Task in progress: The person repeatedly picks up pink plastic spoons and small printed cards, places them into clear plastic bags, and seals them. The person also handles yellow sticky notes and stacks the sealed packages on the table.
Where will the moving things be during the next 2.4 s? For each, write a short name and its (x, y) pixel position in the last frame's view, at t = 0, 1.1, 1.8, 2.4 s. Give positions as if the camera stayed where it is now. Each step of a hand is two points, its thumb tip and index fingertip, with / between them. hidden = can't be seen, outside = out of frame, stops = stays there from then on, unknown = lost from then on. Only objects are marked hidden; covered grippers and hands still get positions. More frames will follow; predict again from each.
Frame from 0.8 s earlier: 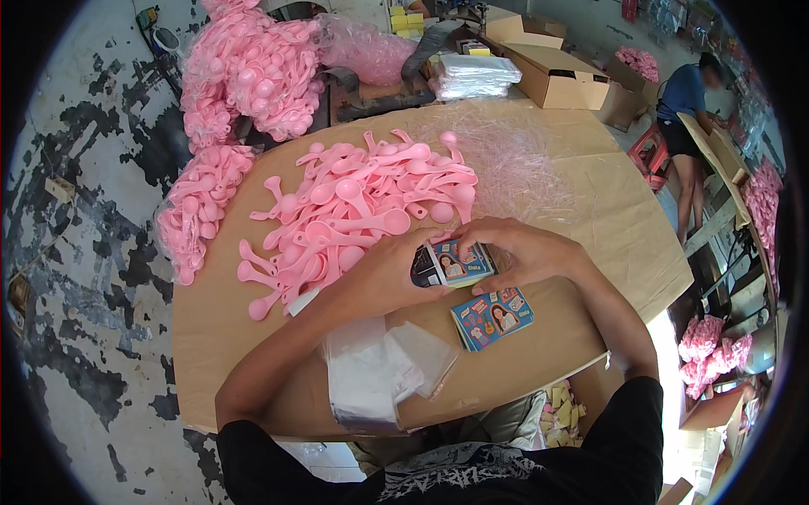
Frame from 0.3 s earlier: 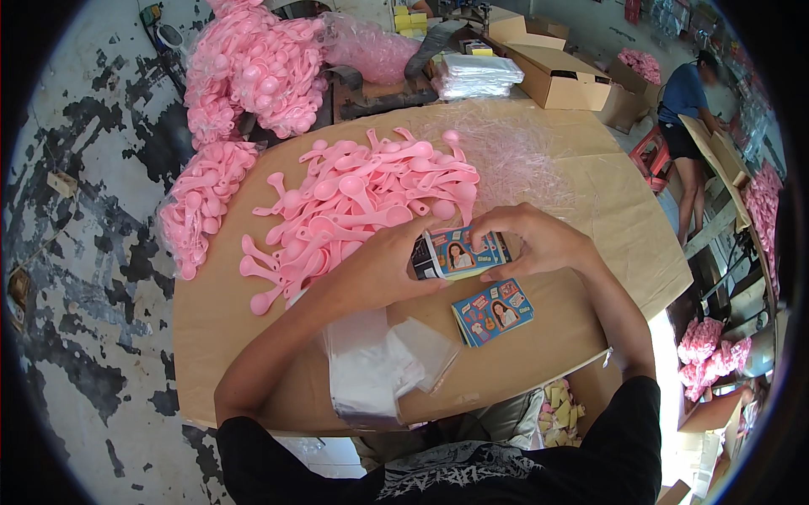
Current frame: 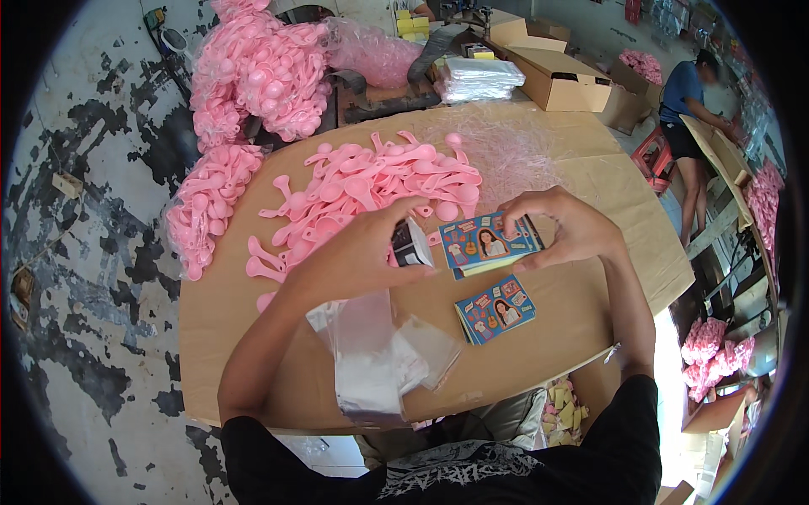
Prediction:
bunch of blue printed cards: (487, 244) (490, 307) stops
right hand: (521, 269)/(508, 232) (516, 263)/(508, 257) (474, 268)/(477, 258) (413, 320)/(409, 317)

